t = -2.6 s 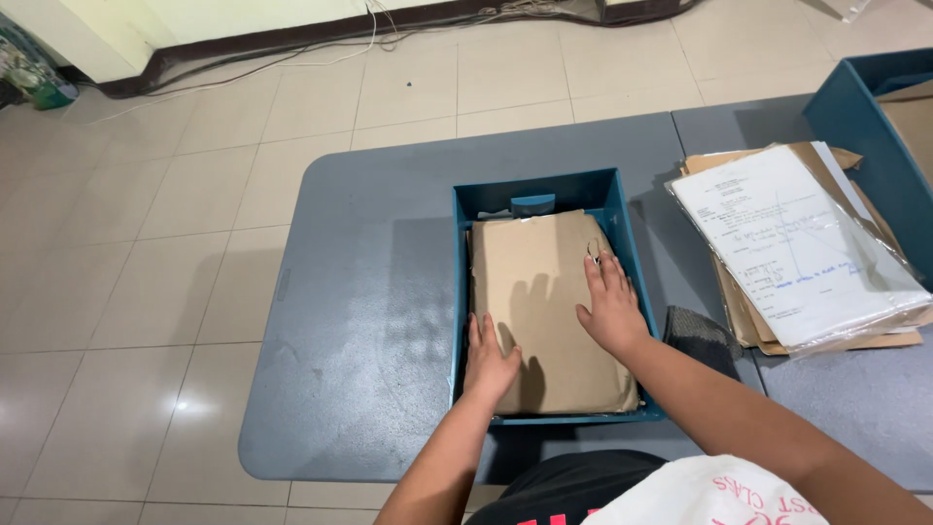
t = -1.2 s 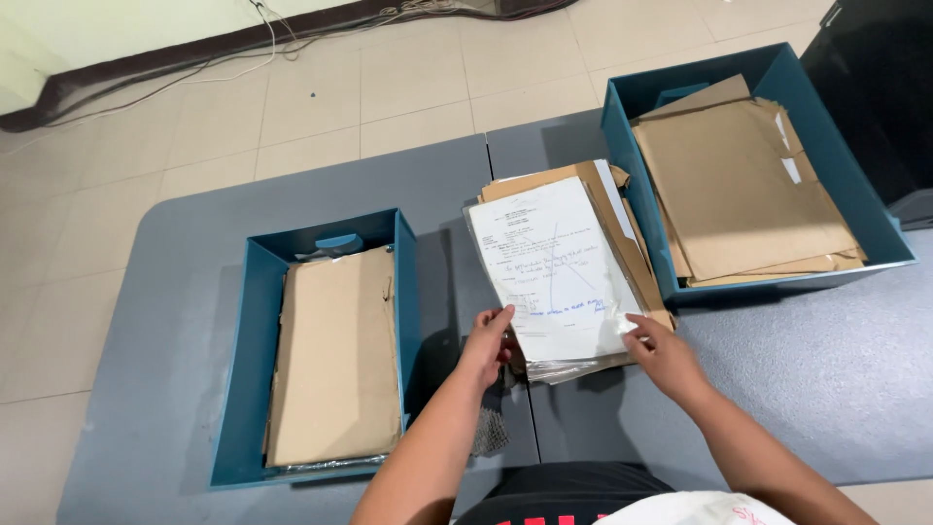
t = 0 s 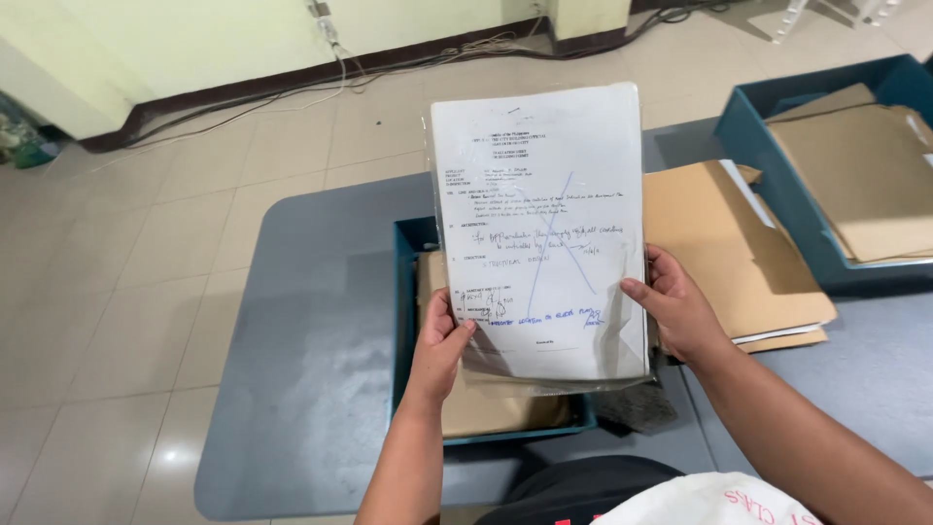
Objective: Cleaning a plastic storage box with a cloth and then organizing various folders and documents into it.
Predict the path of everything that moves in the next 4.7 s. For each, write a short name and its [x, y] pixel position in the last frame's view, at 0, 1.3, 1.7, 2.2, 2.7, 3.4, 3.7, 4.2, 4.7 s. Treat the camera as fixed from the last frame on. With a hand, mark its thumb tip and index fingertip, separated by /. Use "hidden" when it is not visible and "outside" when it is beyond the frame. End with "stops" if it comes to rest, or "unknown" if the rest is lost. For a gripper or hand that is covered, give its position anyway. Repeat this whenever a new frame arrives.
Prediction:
white documents in clear plastic sleeve: [539, 236] [477, 332] [474, 335] [474, 335] [474, 335] [474, 335] [474, 335] [474, 335] hidden
orange manila folder with white papers: [722, 251] [722, 251] [722, 251] [708, 252] [701, 252] [709, 246] [744, 248] [641, 247] [492, 301]
left hand: [472, 320]/[467, 287] [458, 354]/[426, 328] [555, 327]/[537, 293] [662, 324]/[652, 314] [639, 309]/[632, 318] [686, 294]/[655, 286] [691, 309]/[662, 289] [582, 318]/[557, 288] [452, 360]/[438, 335]
right hand: [625, 282]/[624, 251] [525, 339]/[538, 298] [587, 330]/[593, 290] [794, 319]/[805, 297] [783, 321]/[780, 309] [795, 312]/[785, 309] [822, 277]/[776, 290] [739, 240]/[696, 254] [567, 303]/[551, 295]

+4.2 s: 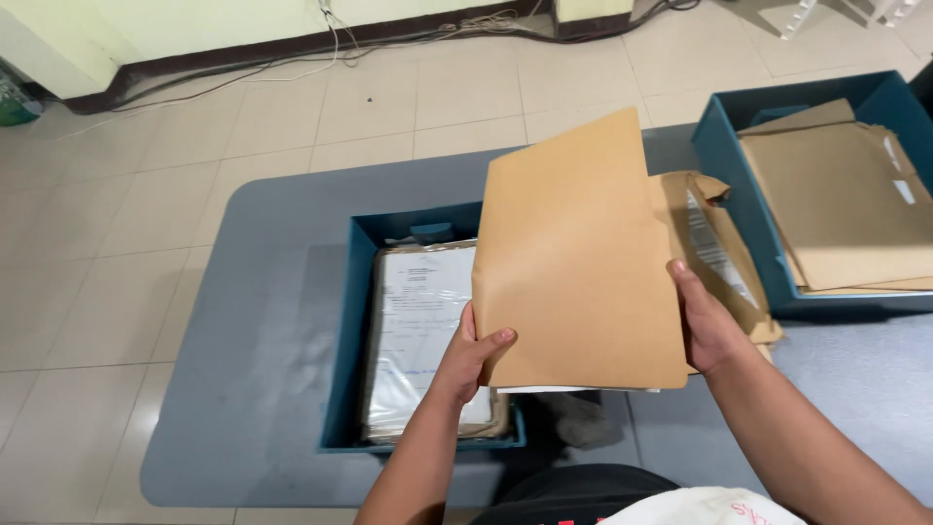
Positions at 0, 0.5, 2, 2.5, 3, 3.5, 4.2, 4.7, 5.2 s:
orange manila folder with white papers: [576, 265] [433, 306] [423, 338] [423, 338] [423, 338] [423, 338] hidden hidden hidden
torn brown envelope with printed papers: [700, 255] [700, 255] [700, 255] [652, 275] [656, 270] [653, 265] [423, 327] [421, 336] [404, 345]
left hand: [513, 332]/[498, 297] [392, 361]/[384, 333] [585, 342]/[563, 301] [598, 327]/[583, 318] [612, 305]/[591, 297] [562, 314]/[558, 269] [377, 368]/[371, 327] [393, 366]/[373, 328] [472, 330]/[457, 288]
right hand: [679, 264]/[641, 273] [513, 311]/[500, 301] [641, 343]/[657, 306] [697, 381]/[706, 346] [711, 375]/[711, 347] [746, 334]/[711, 327] [477, 333]/[476, 317] [477, 343]/[490, 303] [532, 325]/[550, 283]

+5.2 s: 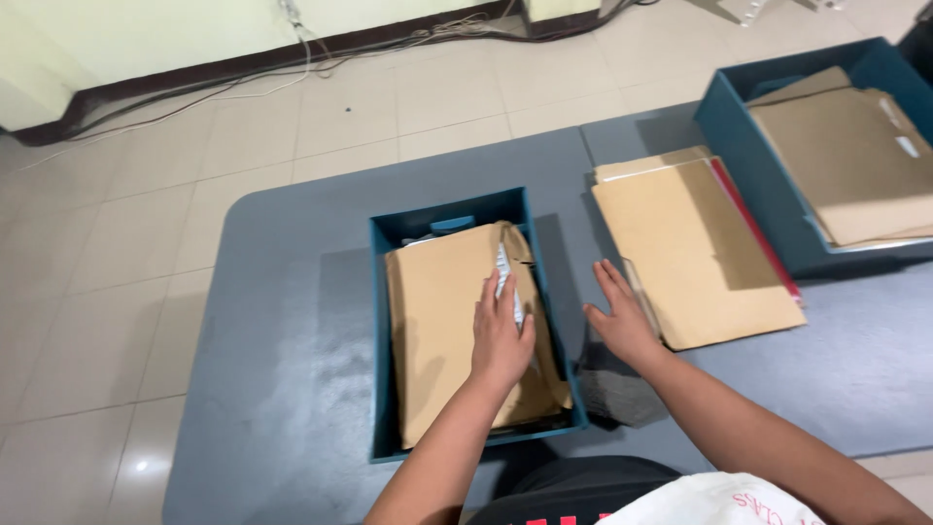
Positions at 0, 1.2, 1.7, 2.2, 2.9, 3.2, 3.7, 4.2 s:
plain tan manila folder: [692, 251] [672, 269] [692, 269] [548, 249] [460, 336] stops
pink folder with red spine: [754, 226] [754, 226] [754, 226] [754, 226] [754, 226] [754, 226] [754, 226] [662, 266]
left hand: [529, 318]/[509, 276] [619, 319]/[590, 317] [642, 308]/[626, 282] [491, 336]/[471, 304] [430, 381]/[389, 353] [464, 352]/[436, 318] [614, 331]/[593, 300] [602, 311]/[582, 300]
right hand: [585, 308]/[596, 263] [759, 323]/[763, 310] [745, 324]/[730, 320] [611, 323]/[610, 298] [511, 370]/[521, 326] [525, 364]/[535, 311] [707, 326]/[721, 303] [723, 334]/[740, 308]

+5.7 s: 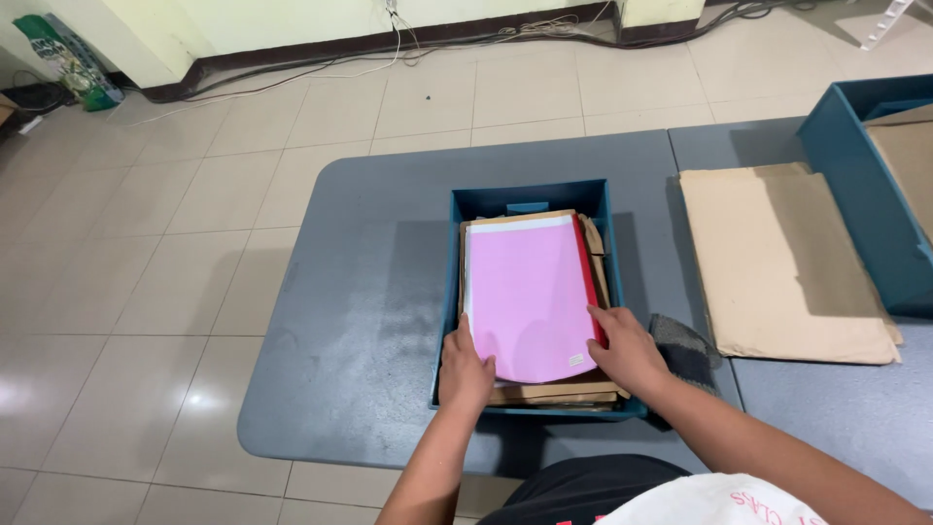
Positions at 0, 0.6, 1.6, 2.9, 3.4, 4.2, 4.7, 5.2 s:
pale beige envelope: [783, 262] [783, 262] [761, 274] [564, 254] [520, 313] stops
worn beige folder with tattered edges: hidden hidden hidden [773, 265] [773, 265] [773, 265] [734, 264] [746, 257]
left hand: [492, 358]/[460, 315] [557, 324]/[535, 272] [690, 310]/[649, 295] [510, 328]/[493, 292] [480, 359]/[451, 320] [658, 314]/[644, 273] [673, 322]/[656, 315] [703, 304]/[688, 270]
right hand: [586, 342]/[594, 305] [632, 327]/[659, 269] [813, 351]/[823, 321] [627, 299]/[624, 285] [570, 337]/[595, 310] [722, 318]/[742, 281] [815, 345]/[825, 323] [812, 349]/[818, 332]

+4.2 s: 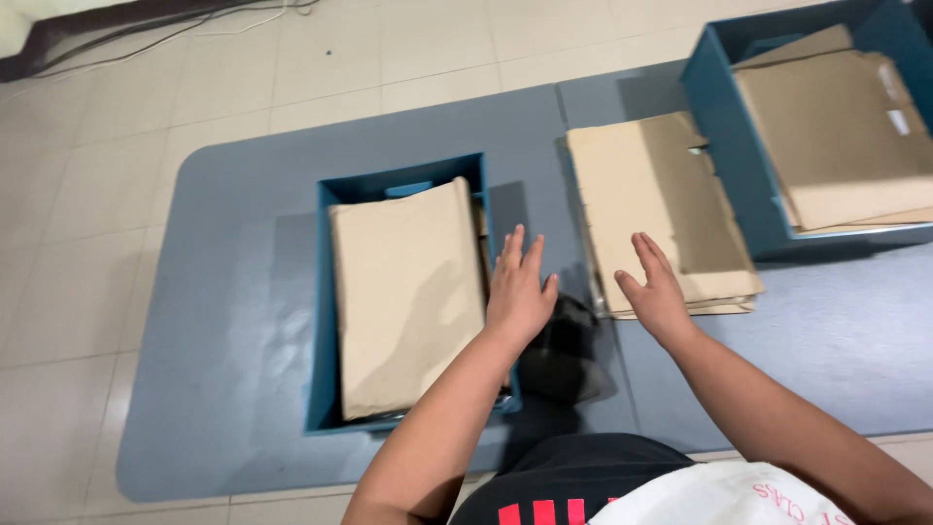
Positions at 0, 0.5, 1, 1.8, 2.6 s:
worn beige folder with tattered edges: [656, 211] [637, 212] [645, 204] [436, 261] [412, 290]
left hand: [552, 277]/[537, 237] [586, 276]/[572, 270] [607, 257]/[592, 224] [383, 328]/[371, 298] [433, 313]/[417, 278]
right hand: [617, 272]/[635, 232] [714, 283]/[725, 260] [713, 286]/[720, 268] [507, 296]/[511, 258] [505, 318]/[496, 291]

